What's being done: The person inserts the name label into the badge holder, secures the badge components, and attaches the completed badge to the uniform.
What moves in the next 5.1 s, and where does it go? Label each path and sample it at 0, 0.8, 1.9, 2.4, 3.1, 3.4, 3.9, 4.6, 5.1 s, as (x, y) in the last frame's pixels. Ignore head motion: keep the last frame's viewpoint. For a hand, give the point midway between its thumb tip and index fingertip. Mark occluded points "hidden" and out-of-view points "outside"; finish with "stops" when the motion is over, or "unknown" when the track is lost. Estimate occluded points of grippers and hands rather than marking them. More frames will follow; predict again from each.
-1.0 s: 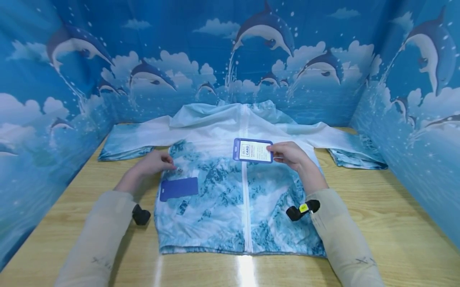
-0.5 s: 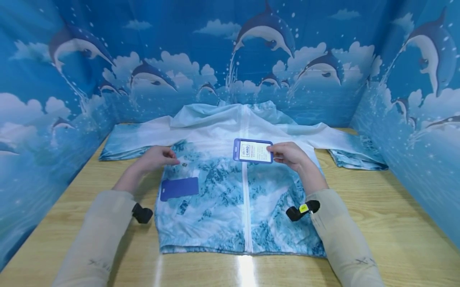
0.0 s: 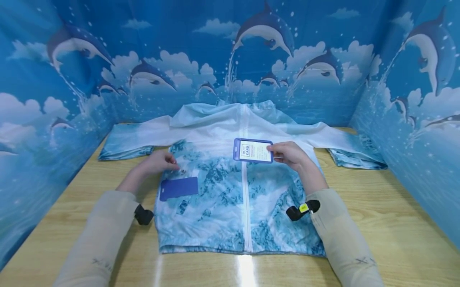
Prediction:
blue badge back cover: (179, 188) (179, 188) (179, 188) (179, 187) (178, 181) (181, 172) (196, 158) (210, 152) (218, 153)
left hand: (176, 168) (168, 173) (166, 186) (164, 185) (165, 173) (167, 165) (181, 151) (198, 142) (205, 143)

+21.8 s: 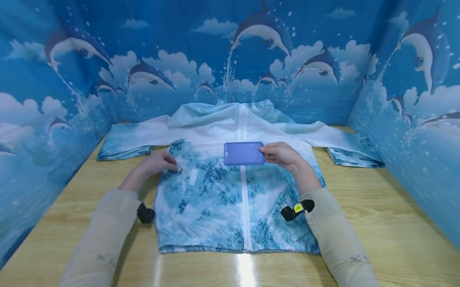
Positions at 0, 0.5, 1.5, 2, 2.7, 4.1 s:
small metal badge clip: (177, 170) (178, 171) (181, 160) (199, 156) (211, 158) (213, 159)
left hand: (176, 166) (177, 170) (186, 155) (202, 153) (217, 154) (219, 156)

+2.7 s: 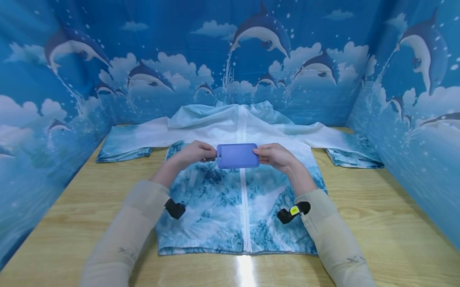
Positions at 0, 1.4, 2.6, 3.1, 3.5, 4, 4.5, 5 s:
blue badge holder frame with white label: (239, 155) (241, 156) (241, 157) (242, 157) (243, 158) (243, 159) (245, 162) (240, 172)
blue badge back cover: (238, 155) (241, 156) (241, 157) (241, 157) (243, 158) (243, 159) (245, 162) (240, 172)
small metal badge clip: (211, 159) (213, 160) (214, 160) (215, 160) (215, 159) (217, 160) (221, 161) (223, 162)
left hand: (216, 155) (218, 157) (217, 157) (217, 158) (216, 157) (217, 158) (221, 159) (224, 161)
right hand: (252, 152) (255, 152) (254, 153) (255, 154) (256, 155) (257, 156) (260, 157) (258, 160)

